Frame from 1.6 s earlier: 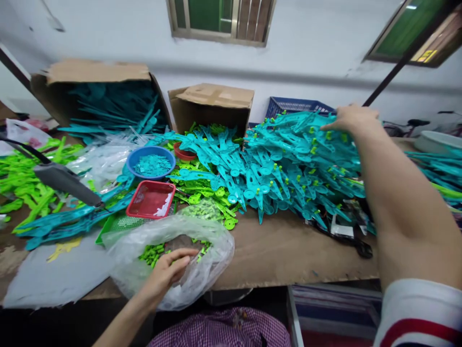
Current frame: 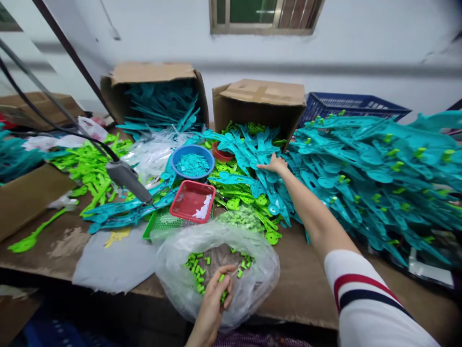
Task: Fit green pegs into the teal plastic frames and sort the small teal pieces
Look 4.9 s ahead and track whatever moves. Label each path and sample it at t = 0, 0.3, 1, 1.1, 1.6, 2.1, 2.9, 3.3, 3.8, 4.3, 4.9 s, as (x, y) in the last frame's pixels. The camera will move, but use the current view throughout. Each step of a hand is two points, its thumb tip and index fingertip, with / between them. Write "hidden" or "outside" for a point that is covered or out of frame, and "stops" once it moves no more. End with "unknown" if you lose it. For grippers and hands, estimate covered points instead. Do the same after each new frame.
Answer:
long teal plastic frame: hidden hidden (250, 200) (248, 219) (283, 273) (294, 309) (294, 309) (294, 309) (294, 309) (284, 307) (283, 310)
long teal plastic frame: (258, 173) (259, 178) (263, 192) (264, 203) (291, 243) (308, 262) (314, 270) stops
long teal plastic frame: hidden hidden (268, 179) (271, 192) (296, 228) (309, 252) (326, 265) stops
long teal plastic frame: hidden hidden hidden hidden (301, 214) (329, 253) stops
handful of small green pegs: (224, 287) (224, 284) (229, 301) (230, 302) hidden hidden (268, 317) hidden hidden hidden hidden
left hand: (232, 273)/(235, 269) (233, 269)/(234, 269) (239, 289)/(239, 286) (241, 291)/(241, 285) (304, 305)/(287, 310) (305, 313)/(297, 325) (263, 302)/(270, 296) (290, 331)/(281, 333) (287, 289)/(282, 272) (225, 271)/(221, 274) (230, 270)/(230, 280)

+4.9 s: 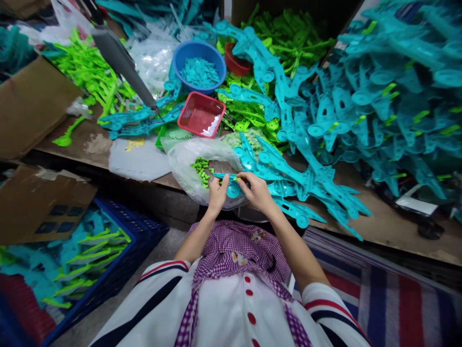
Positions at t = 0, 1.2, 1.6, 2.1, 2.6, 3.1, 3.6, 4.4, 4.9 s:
long teal plastic frame: (266, 200) (271, 192) stops
long teal plastic frame: (312, 178) (312, 178) (312, 178) (312, 178) (315, 176) (314, 175) (316, 175) (321, 176) (321, 176)
handful of small green pegs: hidden hidden (260, 174) (253, 181) hidden hidden hidden (255, 145) (251, 151)
left hand: (228, 174)/(227, 182) (223, 183)/(232, 174) (259, 160)/(265, 153) (268, 183)/(264, 181) (266, 155)/(260, 155) (266, 160)/(264, 157) (269, 156)/(268, 152) (265, 139)/(269, 135) (253, 137)/(267, 135)
right hand: (237, 181)/(234, 179) (230, 195)/(222, 189) (261, 172)/(261, 166) (263, 189)/(263, 184) (278, 147)/(274, 145) (278, 150)/(275, 148) (279, 148)/(274, 147) (283, 152)/(282, 145) (251, 152)/(250, 148)

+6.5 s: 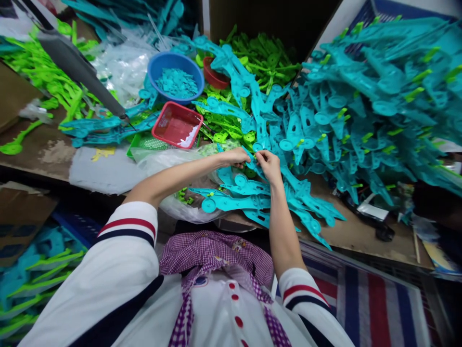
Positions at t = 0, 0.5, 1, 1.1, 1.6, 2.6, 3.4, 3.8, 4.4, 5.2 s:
left hand: (252, 164)/(246, 164) (253, 159)/(243, 163) (251, 144)/(251, 161) (250, 149)/(249, 163) (243, 179)/(242, 176) (244, 174)/(239, 175) (233, 157)/(236, 158) (224, 146)/(230, 153) (216, 173)/(217, 161) (216, 172)/(218, 165)
right hand: (256, 154)/(254, 156) (258, 152)/(258, 151) (246, 161)/(243, 160) (256, 162)/(254, 160) (249, 182)/(247, 179) (244, 185)/(243, 183) (243, 183)/(242, 175) (233, 161)/(231, 159) (226, 159)/(222, 158) (224, 162)/(221, 162)

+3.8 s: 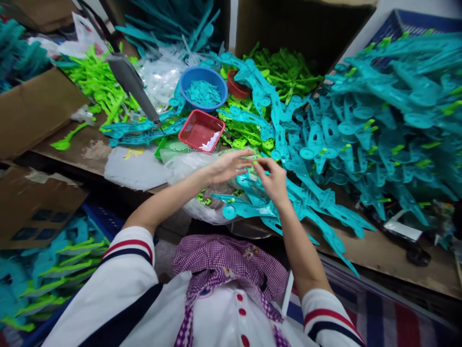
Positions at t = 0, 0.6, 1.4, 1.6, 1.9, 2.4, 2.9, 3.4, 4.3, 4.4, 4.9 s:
long teal plastic frame: (312, 199) (312, 199) (312, 199) (312, 199) (312, 199) (312, 199) (312, 199) (312, 199) (311, 199) (309, 198) (309, 212)
long teal plastic frame: (323, 196) (323, 196) (323, 196) (323, 196) (323, 196) (323, 196) (323, 196) (323, 196) (324, 196) (322, 199) (313, 196)
handful of small green pegs: hidden hidden hidden hidden hidden hidden hidden (207, 174) (198, 201) (200, 206) (262, 197)
left hand: (247, 152)/(252, 159) (234, 177)/(235, 166) (234, 177)/(236, 170) (234, 177)/(235, 171) (235, 178)/(235, 172) (206, 196)/(209, 185) (213, 185)/(210, 178) (211, 171)/(209, 174) (202, 195)/(209, 188) (203, 198)/(209, 190) (267, 185)/(268, 188)
right hand: (255, 167)/(253, 164) (245, 165)/(241, 163) (243, 167)/(239, 167) (242, 167)/(239, 167) (242, 168)/(239, 169) (236, 206)/(231, 203) (245, 221)/(240, 215) (230, 182)/(223, 177) (302, 179)/(300, 175) (299, 187)/(299, 182) (274, 204)/(277, 191)

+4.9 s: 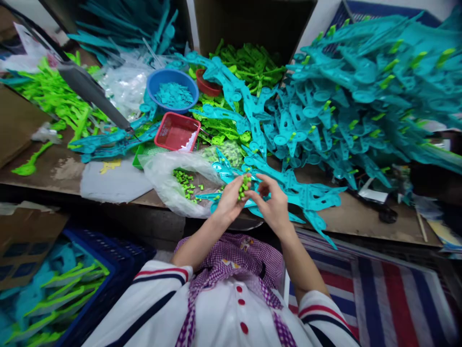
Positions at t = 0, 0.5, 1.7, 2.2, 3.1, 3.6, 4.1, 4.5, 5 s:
handful of small green pegs: (244, 187) (259, 212) hidden hidden hidden (271, 187) (285, 190) (310, 194) hidden
left hand: (247, 175)/(248, 178) (268, 197)/(264, 201) (261, 188)/(259, 192) (260, 188)/(258, 193) (245, 179)/(245, 182) (275, 171)/(280, 178) (295, 177)/(304, 180) (331, 195)/(326, 193) (315, 215)/(313, 208)
right hand: (255, 190)/(256, 179) (259, 200)/(260, 198) (273, 184)/(269, 182) (267, 185)/(262, 183) (253, 169)/(251, 159) (274, 194)/(269, 188) (293, 194)/(290, 189) (347, 201)/(351, 199) (343, 192)/(338, 196)

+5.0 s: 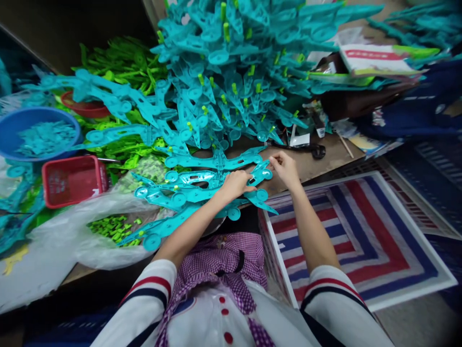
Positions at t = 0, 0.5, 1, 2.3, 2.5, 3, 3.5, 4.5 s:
left hand: (255, 189)/(252, 182) (254, 188)/(251, 182) (254, 188)/(252, 180) (247, 151)/(257, 169) (241, 147)/(254, 164) (256, 157)/(258, 155) (252, 162)/(243, 159) (252, 162)/(244, 156)
right hand: (267, 156)/(269, 159) (263, 159)/(267, 164) (260, 163)/(262, 164) (247, 173)/(243, 168) (240, 173)/(238, 169) (271, 149)/(272, 148) (260, 147)/(258, 149) (256, 150)/(253, 151)

